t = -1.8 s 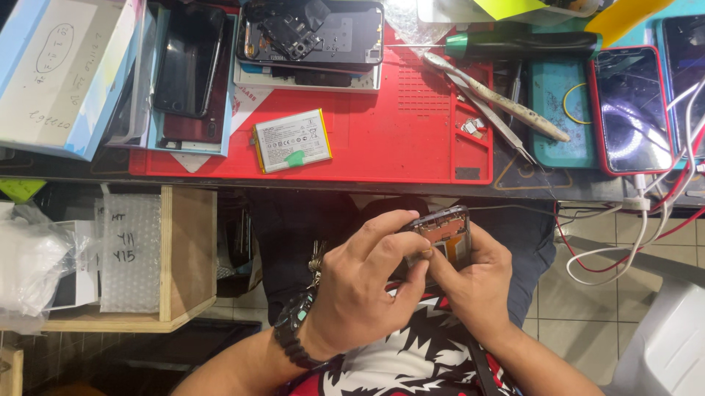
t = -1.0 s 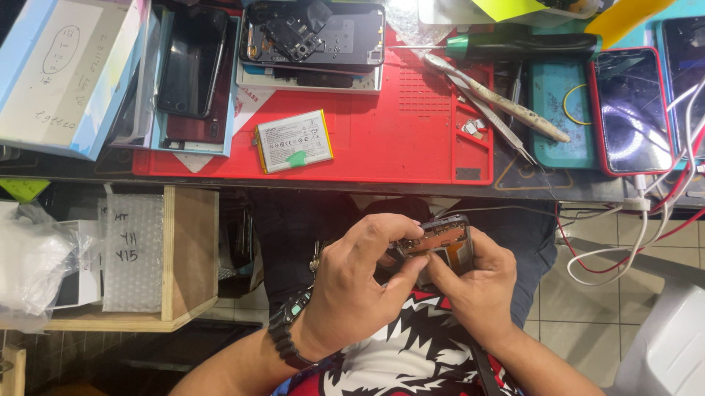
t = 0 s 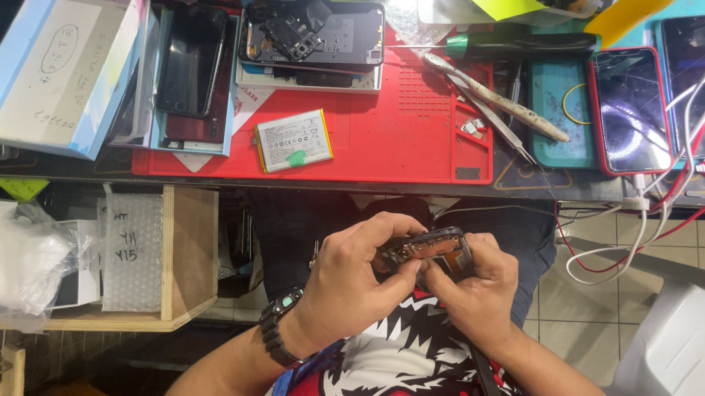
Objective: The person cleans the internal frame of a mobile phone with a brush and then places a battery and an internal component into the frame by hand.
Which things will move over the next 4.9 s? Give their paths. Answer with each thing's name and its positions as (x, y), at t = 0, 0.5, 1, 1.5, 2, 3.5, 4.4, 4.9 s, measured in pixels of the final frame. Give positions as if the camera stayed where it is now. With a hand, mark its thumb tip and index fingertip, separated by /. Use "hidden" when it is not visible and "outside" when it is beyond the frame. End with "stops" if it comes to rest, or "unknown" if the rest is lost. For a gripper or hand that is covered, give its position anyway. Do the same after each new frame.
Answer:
opened phone frame with copper-shielded board: (432, 254) (424, 255) (419, 254) (415, 253) (413, 252) stops
left hand: (417, 261)/(417, 230) (406, 260)/(408, 243) (401, 264)/(404, 242) (398, 265)/(404, 248) (400, 267)/(404, 250) (391, 267)/(393, 252) stops
right hand: (425, 264)/(433, 247) (418, 264)/(423, 249) (418, 264)/(427, 254) (414, 267)/(426, 258) (411, 269)/(435, 270) (404, 273)/(432, 268) (409, 270)/(439, 268) (409, 270)/(438, 268)

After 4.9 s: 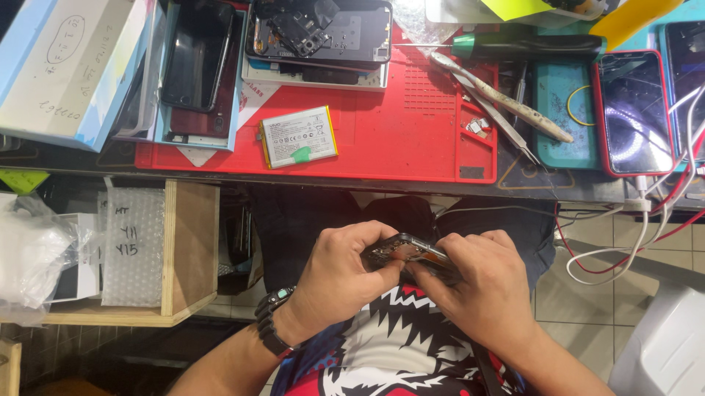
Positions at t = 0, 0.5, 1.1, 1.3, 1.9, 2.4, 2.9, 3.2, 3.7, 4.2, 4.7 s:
opened phone frame with copper-shielded board: (412, 251) (411, 249) (413, 250) (413, 251) (412, 250) (412, 249) (413, 250) (413, 251) (415, 253) (415, 254) (435, 248)
left hand: (398, 266)/(401, 251) (398, 263)/(400, 249) (398, 264)/(402, 251) (399, 263)/(401, 251) (400, 264)/(401, 248) (399, 266)/(403, 248) (401, 265)/(404, 250) (403, 266)/(404, 252) (401, 266)/(404, 252) (402, 265)/(402, 253) (370, 216)/(365, 176)
right hand: (413, 268)/(442, 267) (416, 265)/(444, 265) (416, 265)/(446, 268) (417, 267)/(444, 266) (418, 265)/(446, 266) (415, 267)/(446, 267) (418, 267)/(445, 267) (419, 268)/(447, 268) (418, 267)/(445, 269) (417, 273)/(450, 271) (430, 263)/(445, 252)

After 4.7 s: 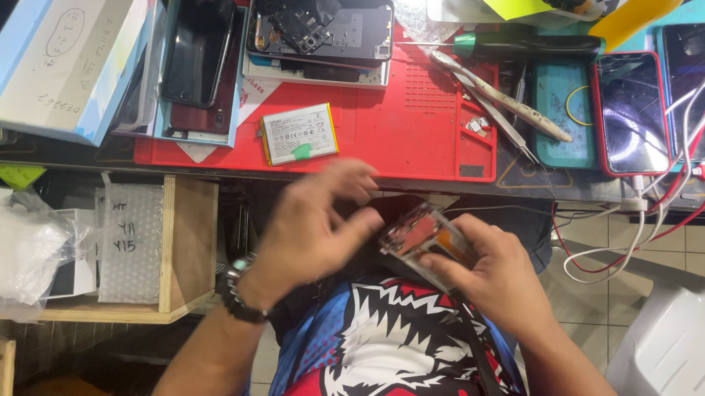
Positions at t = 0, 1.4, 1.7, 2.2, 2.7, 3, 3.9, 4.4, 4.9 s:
opened phone frame with copper-shielded board: (434, 246) (433, 231) (431, 233) (424, 238) (431, 231) (430, 238) (413, 245) stops
white phone battery with green tab: (300, 134) (427, 250) (426, 250) (421, 252) (423, 244) (424, 253) (412, 266) stops
left hand: (371, 214)/(365, 174) (395, 271)/(398, 266) (398, 285)/(397, 264) (400, 275)/(413, 258) (405, 279)/(398, 216) (406, 257)/(395, 208) (420, 247)/(424, 231) (422, 251)/(428, 232) (420, 250)/(421, 235)
right hand: (430, 261)/(445, 250) (461, 242)/(439, 208) (460, 241)/(436, 211) (456, 245)/(428, 217) (458, 241)/(436, 210) (449, 248)/(433, 217) (433, 265)/(418, 241) stops

